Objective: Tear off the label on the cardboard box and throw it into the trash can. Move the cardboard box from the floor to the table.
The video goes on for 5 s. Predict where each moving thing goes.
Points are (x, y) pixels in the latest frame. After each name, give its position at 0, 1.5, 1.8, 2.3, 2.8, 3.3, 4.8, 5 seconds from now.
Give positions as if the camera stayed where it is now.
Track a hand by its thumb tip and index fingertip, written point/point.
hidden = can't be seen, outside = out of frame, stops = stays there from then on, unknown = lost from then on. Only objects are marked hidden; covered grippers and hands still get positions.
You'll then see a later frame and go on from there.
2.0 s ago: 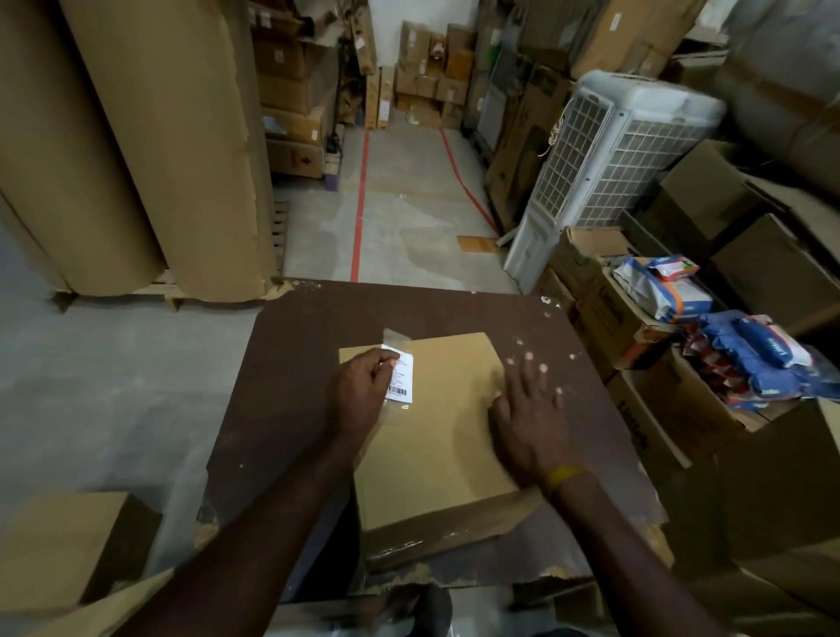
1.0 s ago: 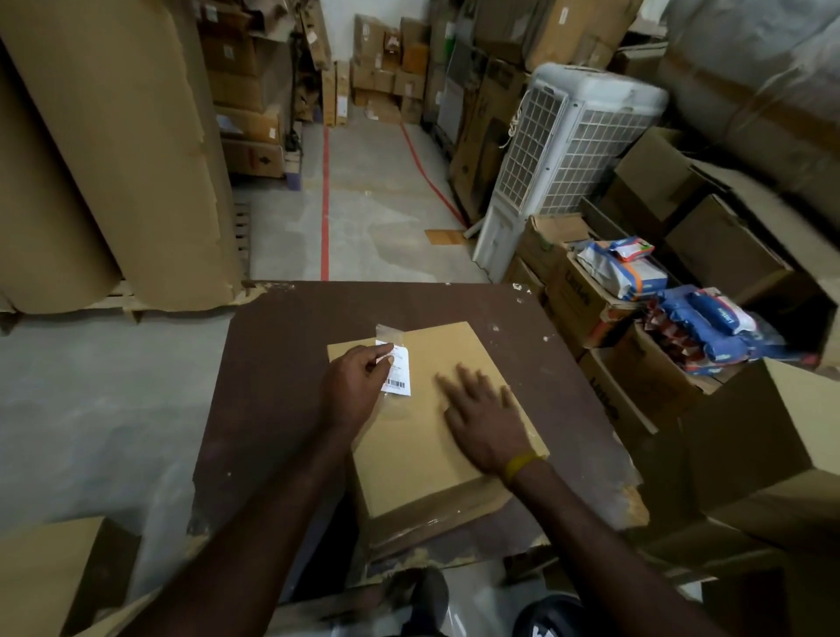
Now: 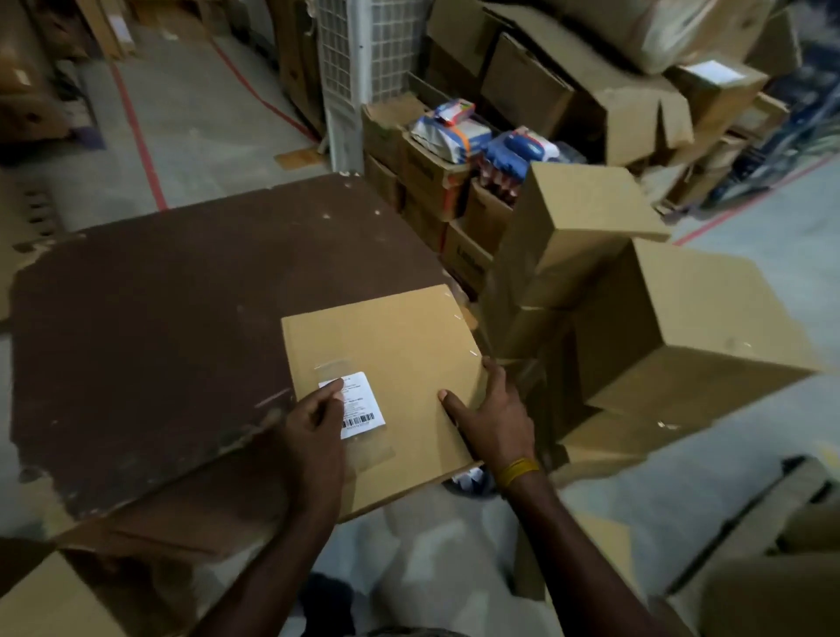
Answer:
brown cardboard box: (387, 394) (606, 595) (606, 595) (606, 595) (606, 595) hidden hidden hidden
white barcode label with clear tape: (354, 405) (565, 539) (496, 508) (471, 462) (467, 465) hidden hidden hidden
left hand: (334, 400)/(341, 385) (550, 535)/(555, 528) (483, 509)/(486, 502) (464, 472)/(461, 470) (419, 502)/(417, 498) (296, 595)/(293, 583) outside outside
right hand: (443, 390)/(487, 360) (582, 552)/(593, 539) (490, 521)/(508, 503) (480, 485)/(491, 475) (440, 499)/(443, 488) (324, 577)/(320, 562) outside outside

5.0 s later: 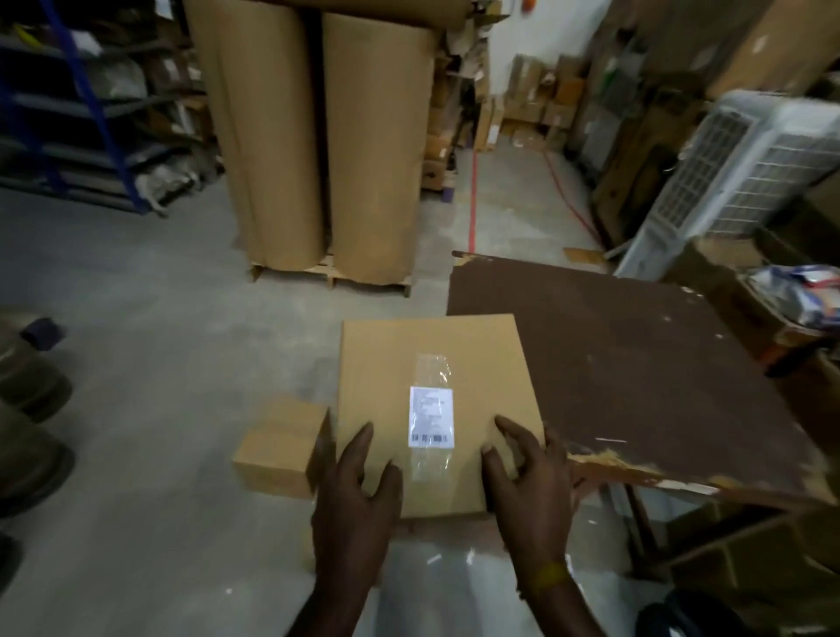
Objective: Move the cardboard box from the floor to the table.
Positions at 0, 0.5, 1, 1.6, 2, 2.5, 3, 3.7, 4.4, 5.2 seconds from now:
brown cardboard box: (437, 411) (614, 368) (653, 354) stops
white barcode label with clear tape: (432, 418) (620, 357) (651, 330) stops
left hand: (397, 467)/(375, 423) (597, 392)/(567, 364) (641, 342)/(624, 322) (612, 309)/(608, 288) stops
right hand: (487, 450)/(496, 423) (661, 379)/(667, 368) (670, 328)/(665, 324) (637, 313)/(630, 302) stops

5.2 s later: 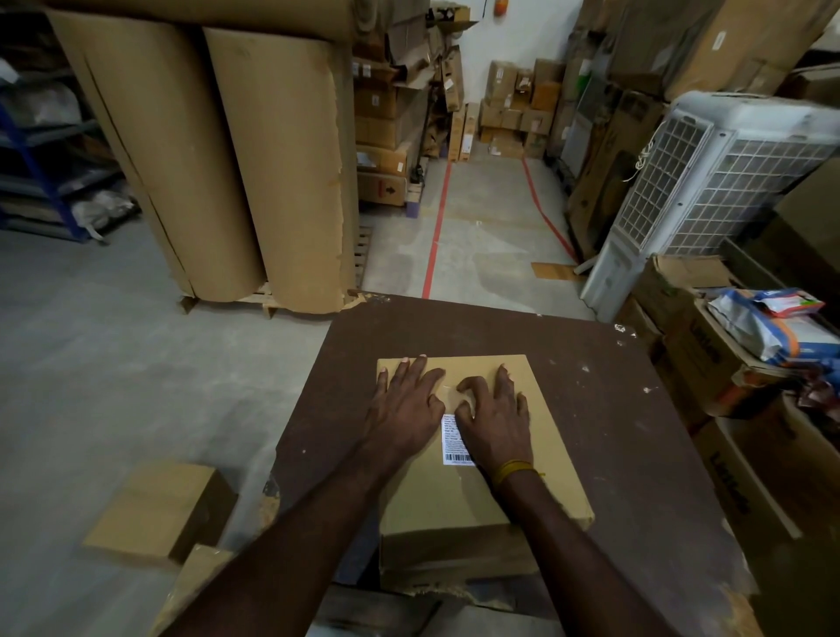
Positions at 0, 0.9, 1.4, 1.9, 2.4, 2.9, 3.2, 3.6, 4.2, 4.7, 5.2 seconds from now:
right hand: (465, 402)/(465, 385) (466, 402)/(462, 384) (465, 401)/(459, 382) (465, 401)/(463, 389) (465, 400)/(464, 382) (466, 402)/(466, 386) (466, 401)/(465, 388) (466, 402)/(461, 381) (466, 402)/(469, 385) (467, 399)/(465, 394) (481, 393)/(476, 394)

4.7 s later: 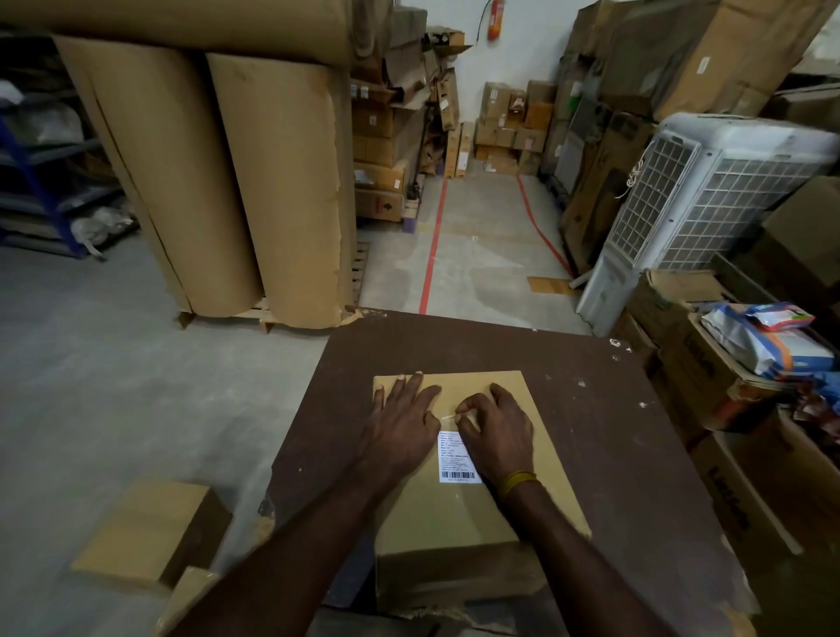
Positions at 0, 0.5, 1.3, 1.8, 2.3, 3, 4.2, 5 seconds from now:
white barcode label with clear tape: (458, 456) (459, 454) (478, 463) (485, 462) (453, 412) (429, 412) stops
left hand: (432, 409)/(436, 380) (427, 408)/(436, 387) (460, 441)/(456, 448) (472, 440)/(466, 454) (435, 407)/(443, 406) (415, 397)/(419, 395) (418, 397)/(421, 400) (420, 398)/(423, 402)
right hand: (463, 416)/(461, 411) (477, 411)/(472, 412) (482, 422)/(501, 385) (487, 454)/(502, 404) (498, 441)/(494, 415) (454, 502)/(459, 451) (458, 454)/(467, 417) (459, 472)/(464, 432)

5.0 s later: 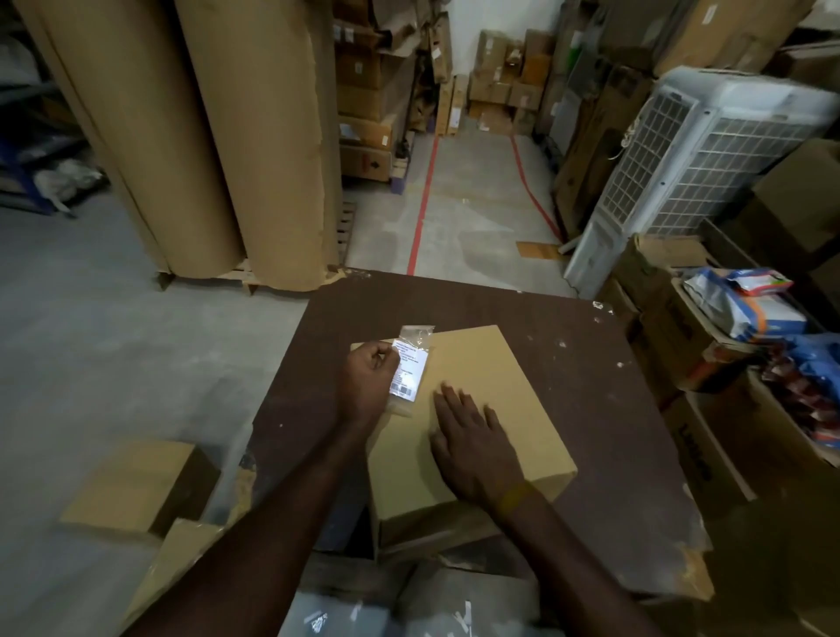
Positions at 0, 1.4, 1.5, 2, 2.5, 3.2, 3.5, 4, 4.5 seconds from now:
right hand: (433, 423)/(441, 387) (446, 432)/(461, 396) (432, 426)/(452, 391) (429, 431)/(447, 393) (431, 413)/(442, 379) (425, 418)/(429, 386) (426, 445)/(428, 402) (440, 450)/(441, 405) (444, 440)/(457, 401)

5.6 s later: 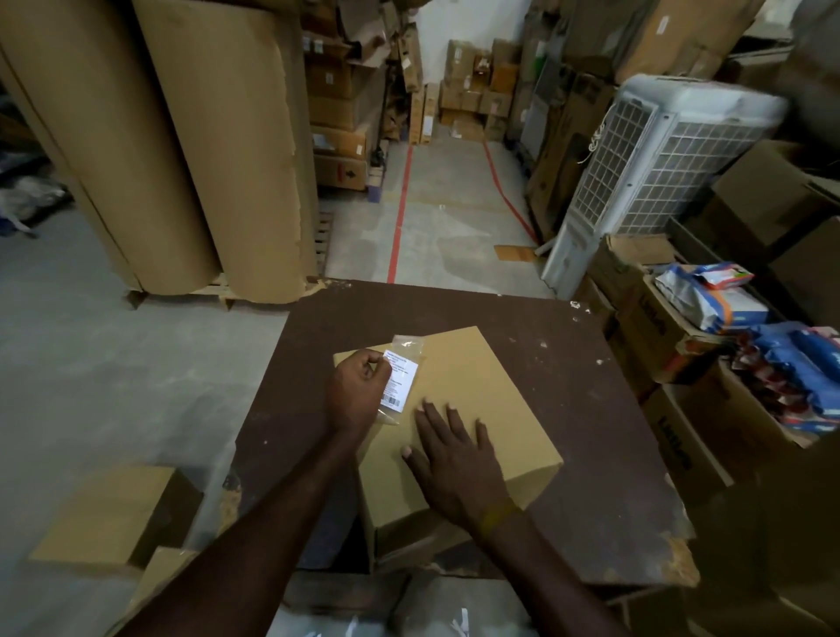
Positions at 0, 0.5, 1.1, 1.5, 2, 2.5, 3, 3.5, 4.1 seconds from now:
right hand: (412, 448)/(419, 401) (414, 443)/(422, 400) (403, 424)/(417, 391) (408, 412)/(418, 378) (412, 413)/(428, 378) (414, 402)/(429, 370) (403, 412)/(414, 378) (408, 436)/(416, 394) (430, 450)/(418, 409)

